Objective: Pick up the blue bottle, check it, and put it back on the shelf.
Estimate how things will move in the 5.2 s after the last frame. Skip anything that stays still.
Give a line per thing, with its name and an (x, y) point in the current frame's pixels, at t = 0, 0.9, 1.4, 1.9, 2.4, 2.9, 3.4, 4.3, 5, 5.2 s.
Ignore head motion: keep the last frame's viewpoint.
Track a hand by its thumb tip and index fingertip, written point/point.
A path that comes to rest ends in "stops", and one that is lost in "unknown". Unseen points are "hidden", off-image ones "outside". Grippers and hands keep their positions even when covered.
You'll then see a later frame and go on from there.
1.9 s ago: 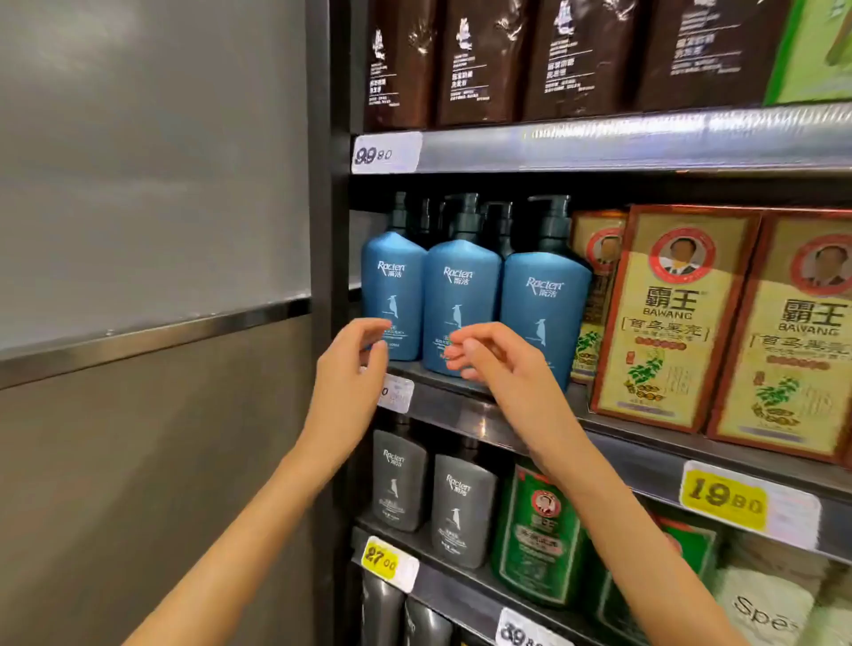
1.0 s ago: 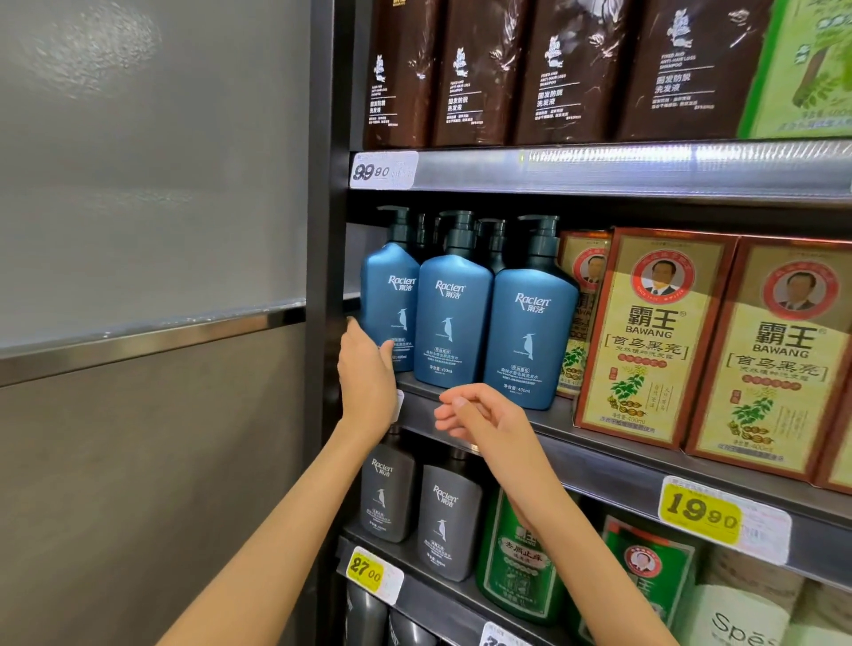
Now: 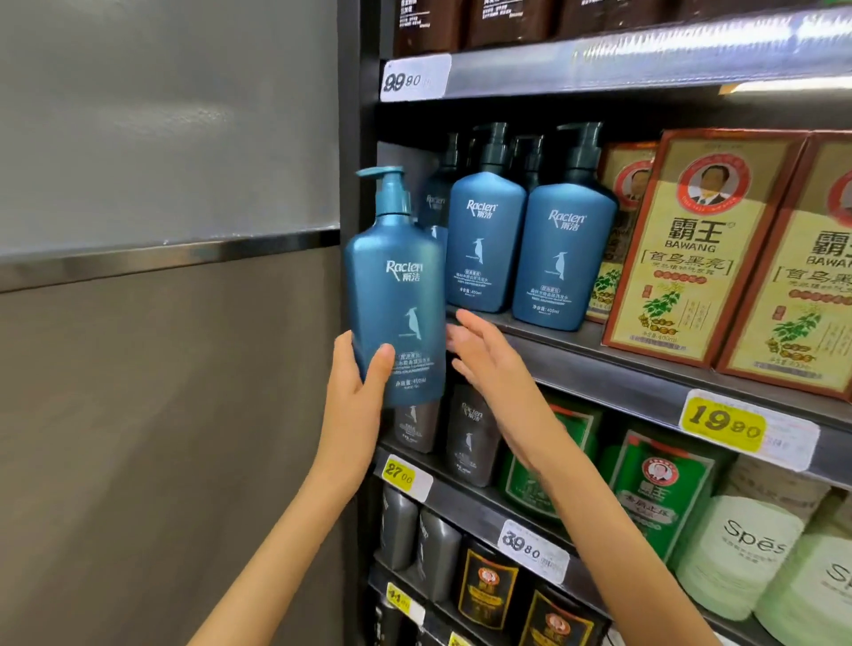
blue Racien pump bottle: (397, 309) (432, 406) (430, 423) (404, 447) (378, 457) (394, 473) (374, 510) (417, 256) (412, 230) (414, 229)
left hand: (390, 343)/(391, 330) (458, 476)/(414, 402) (454, 492)/(389, 406) (397, 480)/(402, 455) (378, 503)/(375, 462) (379, 534)/(378, 467) (367, 501)/(392, 498) (397, 275)/(401, 260) (391, 249)/(385, 229) (393, 249)/(381, 227)
right hand: (448, 332)/(445, 310) (432, 380)/(422, 372) (435, 402)/(429, 383) (413, 417)/(394, 414) (394, 490)/(389, 463) (402, 525)/(404, 471) (376, 476)/(369, 497) (413, 283)/(425, 269) (424, 281)/(435, 246) (426, 288)/(433, 250)

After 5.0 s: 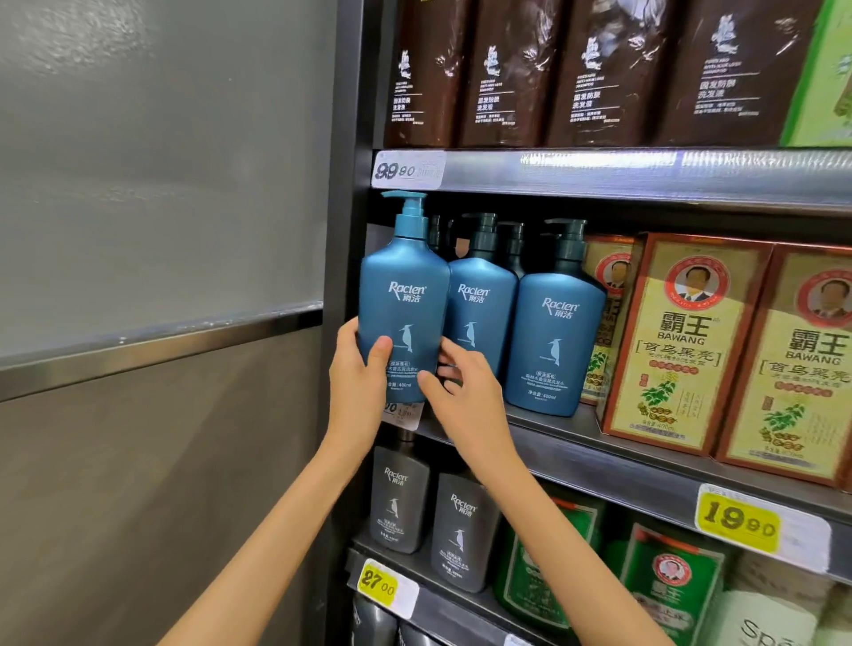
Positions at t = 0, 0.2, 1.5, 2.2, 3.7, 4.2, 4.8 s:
blue Racien pump bottle: (481, 309) (481, 309) (481, 309) (481, 309) (479, 323) (475, 318) (450, 335)
left hand: (381, 335)/(373, 313) (383, 335)/(369, 311) (385, 323)/(386, 305) (438, 351)/(363, 314) (497, 282)/(461, 255) (496, 289)/(465, 249) (465, 351)/(401, 294)
right hand: (418, 369)/(427, 331) (419, 376)/(424, 335) (432, 377)/(424, 367) (474, 387)/(455, 364) (515, 397)/(499, 372) (514, 396)/(494, 373) (511, 408)/(507, 377)

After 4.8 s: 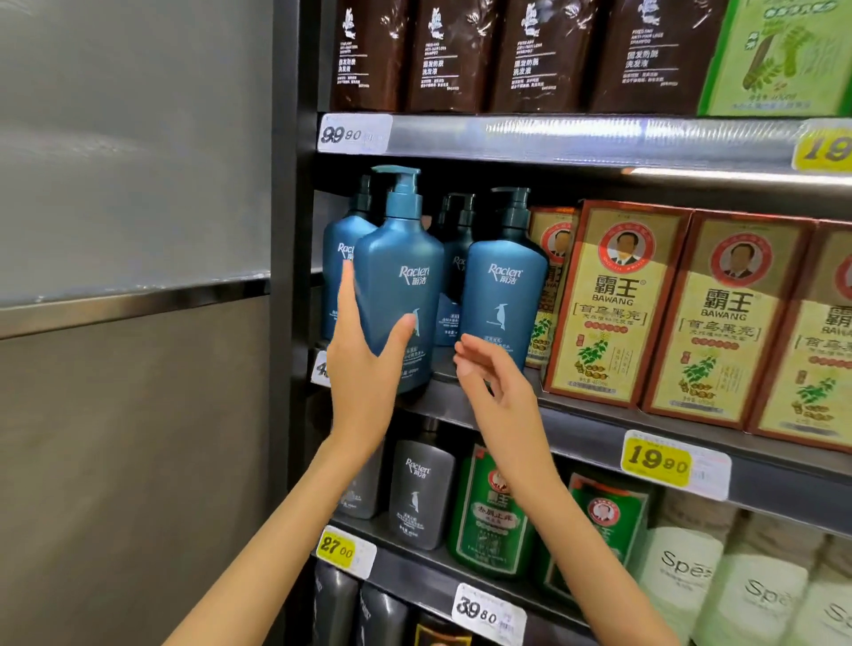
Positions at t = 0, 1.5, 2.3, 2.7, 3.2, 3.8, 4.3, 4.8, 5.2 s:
blue Racien pump bottle: (398, 298) (404, 539) (357, 527) (338, 558) outside (381, 462) (425, 298) (424, 291) (424, 290)
left hand: (412, 313)/(347, 256) (374, 603)/(392, 568) (333, 568)/(348, 538) (307, 626)/(317, 560) outside/(330, 615) (361, 503)/(358, 442) (398, 327)/(397, 292) (403, 324)/(393, 288) (403, 326)/(389, 290)
right hand: (456, 367)/(453, 337) (421, 511)/(398, 494) (363, 527)/(366, 486) (344, 614)/(348, 543) (329, 609)/(308, 638) (381, 506)/(387, 469) (425, 323)/(434, 314) (420, 321)/(447, 306) (421, 332)/(458, 307)

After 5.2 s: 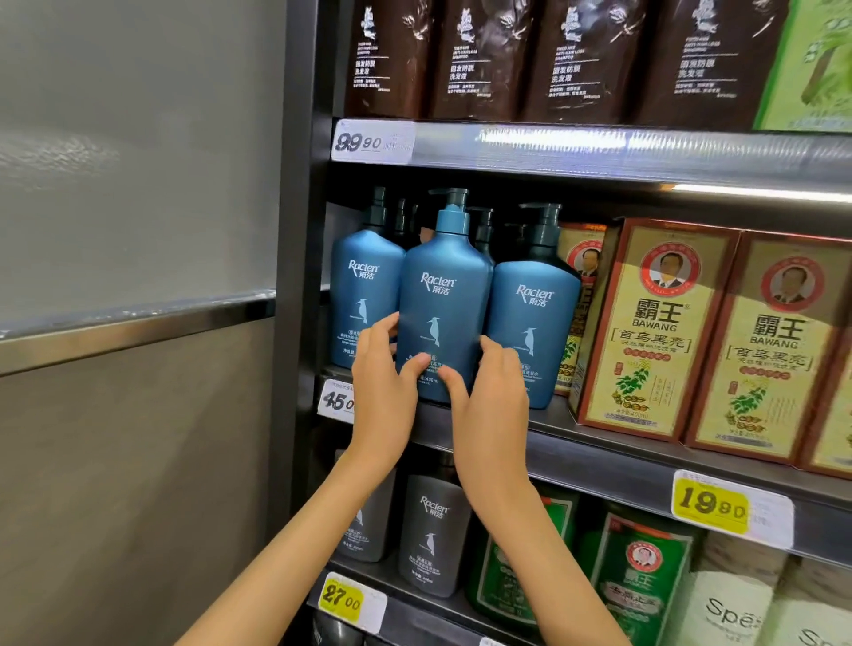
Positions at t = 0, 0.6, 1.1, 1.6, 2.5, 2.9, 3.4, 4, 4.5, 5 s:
blue Racien pump bottle: (532, 326) (532, 326) (532, 326) (524, 327) (540, 333) (517, 504) (497, 583) (502, 578) (487, 509) (455, 576)
left hand: (421, 353)/(405, 313) (429, 364)/(405, 329) (429, 356)/(405, 329) (427, 370)/(427, 348) (439, 378)/(437, 351) (519, 573)/(500, 521) outside/(454, 572) outside (515, 629)/(476, 515) (449, 639)/(444, 573)
right hand: (442, 360)/(480, 332) (456, 373)/(476, 342) (457, 370)/(466, 345) (544, 286)/(561, 246) (519, 289)/(561, 277) (520, 447)/(520, 422) (518, 534)/(501, 484) (534, 510)/(495, 493) (530, 483)/(513, 474) (463, 593)/(472, 534)

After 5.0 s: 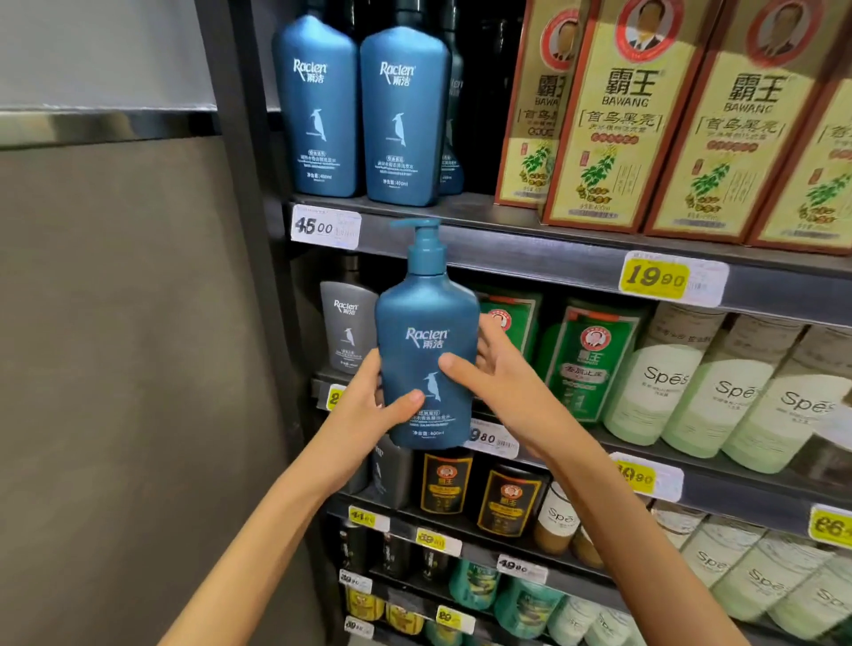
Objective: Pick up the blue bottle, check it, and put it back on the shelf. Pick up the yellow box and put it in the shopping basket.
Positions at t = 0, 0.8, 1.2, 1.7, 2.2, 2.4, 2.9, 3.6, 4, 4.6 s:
blue Racien pump bottle: (427, 354) (375, 413) (369, 365) (495, 134) (497, 120) (493, 117) (492, 126) stops
left hand: (423, 396)/(419, 356) (362, 391)/(389, 391) (392, 421)/(364, 361) (469, 160)/(453, 122) (456, 172)/(444, 121) (462, 180)/(443, 121) (435, 185)/(430, 158) (508, 181)/(513, 150) (596, 170)/(548, 147) (599, 170)/(560, 158)
right hand: (432, 361)/(440, 319) (364, 369)/(356, 383) (388, 379)/(371, 338) (498, 131)/(498, 142) (501, 128)/(523, 119) (492, 144)/(521, 117) (487, 175)/(519, 166) (544, 185)/(531, 185) (644, 193)/(618, 188) (671, 205)/(659, 193)

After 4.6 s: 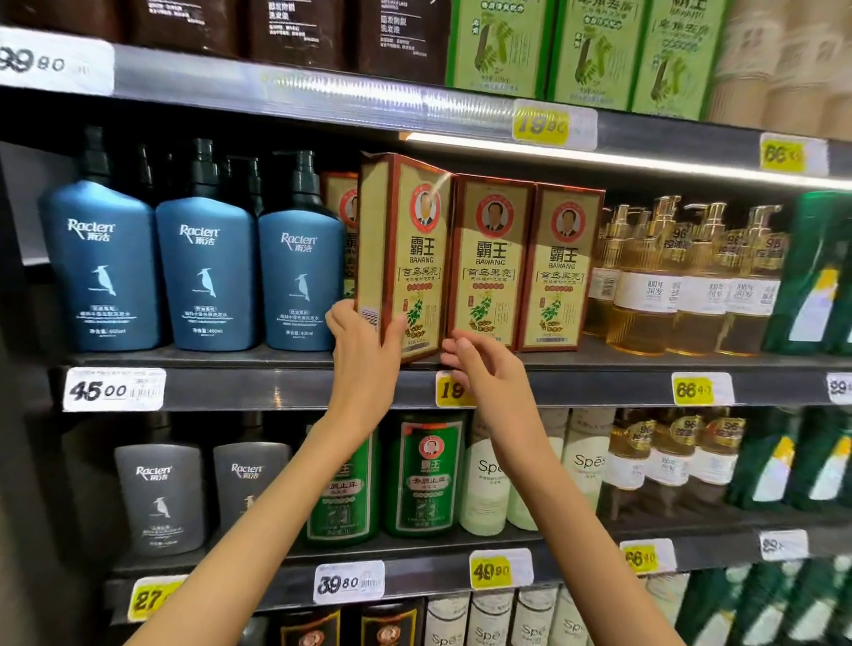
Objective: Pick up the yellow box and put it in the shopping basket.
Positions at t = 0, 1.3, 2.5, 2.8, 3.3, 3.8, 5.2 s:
yellow Bawang shampoo box: (403, 258) (422, 458) (427, 471) (449, 474) (475, 544) (543, 603) outside
left hand: (400, 311)/(368, 301) (470, 557)/(383, 460) (404, 605)/(424, 507) (422, 530)/(419, 489) (446, 607)/(426, 511) (502, 543)/(487, 481) outside
right hand: (455, 338)/(445, 328) (411, 458)/(422, 426) (456, 443)/(410, 440) (454, 460)/(437, 439) (457, 611)/(466, 520) outside/(535, 571) outside

